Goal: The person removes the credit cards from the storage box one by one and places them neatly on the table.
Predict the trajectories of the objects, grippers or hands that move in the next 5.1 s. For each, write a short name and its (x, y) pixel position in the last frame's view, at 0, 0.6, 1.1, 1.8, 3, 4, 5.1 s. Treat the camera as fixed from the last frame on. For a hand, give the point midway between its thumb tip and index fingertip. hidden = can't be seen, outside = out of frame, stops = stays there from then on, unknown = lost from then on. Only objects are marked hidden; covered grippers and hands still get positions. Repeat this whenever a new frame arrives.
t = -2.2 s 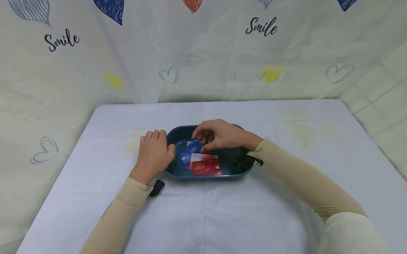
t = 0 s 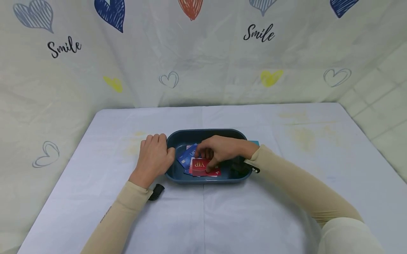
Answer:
red VIP card: (206, 167) (207, 168) (208, 170) (209, 171) (212, 173) (214, 171) (214, 166)
right hand: (206, 164) (207, 163) (209, 163) (209, 165) (209, 168) (213, 163) (217, 157)

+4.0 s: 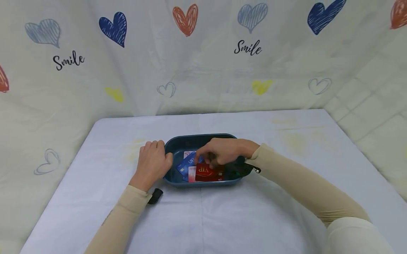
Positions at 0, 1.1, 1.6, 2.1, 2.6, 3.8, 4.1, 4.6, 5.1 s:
red VIP card: (209, 172) (209, 167) (212, 163) (217, 160) (223, 156) (246, 146) (256, 143) (266, 145) (269, 150)
right hand: (208, 165) (212, 160) (215, 156) (222, 153) (229, 148) (258, 138) (269, 135) (278, 137) (280, 142)

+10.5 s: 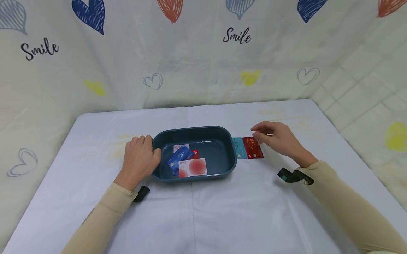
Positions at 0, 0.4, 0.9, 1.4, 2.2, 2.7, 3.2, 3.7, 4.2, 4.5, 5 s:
right hand: (258, 133) (250, 132) (240, 129) (228, 127) (204, 139) (200, 148) (196, 153) (194, 160) (193, 163) (194, 164) (195, 167)

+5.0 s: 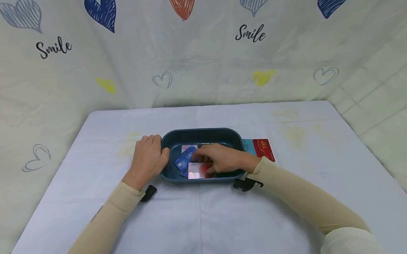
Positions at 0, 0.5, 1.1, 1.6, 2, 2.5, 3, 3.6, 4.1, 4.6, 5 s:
white card with pink-red circles: (202, 170) (204, 171) (205, 170) (205, 170) (207, 171) (208, 170) (209, 170) (212, 170) (214, 170) (213, 168) (214, 165)
right hand: (203, 168) (204, 170) (204, 169) (205, 166) (206, 165) (207, 165) (208, 164) (213, 165) (216, 165) (216, 161) (219, 155)

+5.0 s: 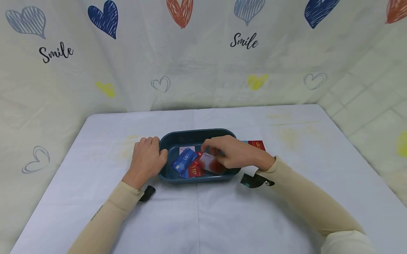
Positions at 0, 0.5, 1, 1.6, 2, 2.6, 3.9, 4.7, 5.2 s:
white card with pink-red circles: (212, 164) (212, 162) (215, 161) (219, 157) (229, 152) (241, 145) (263, 144) (268, 145) (272, 144)
right hand: (216, 155) (217, 154) (222, 155) (228, 150) (240, 143) (254, 137) (277, 135) (281, 135) (284, 135)

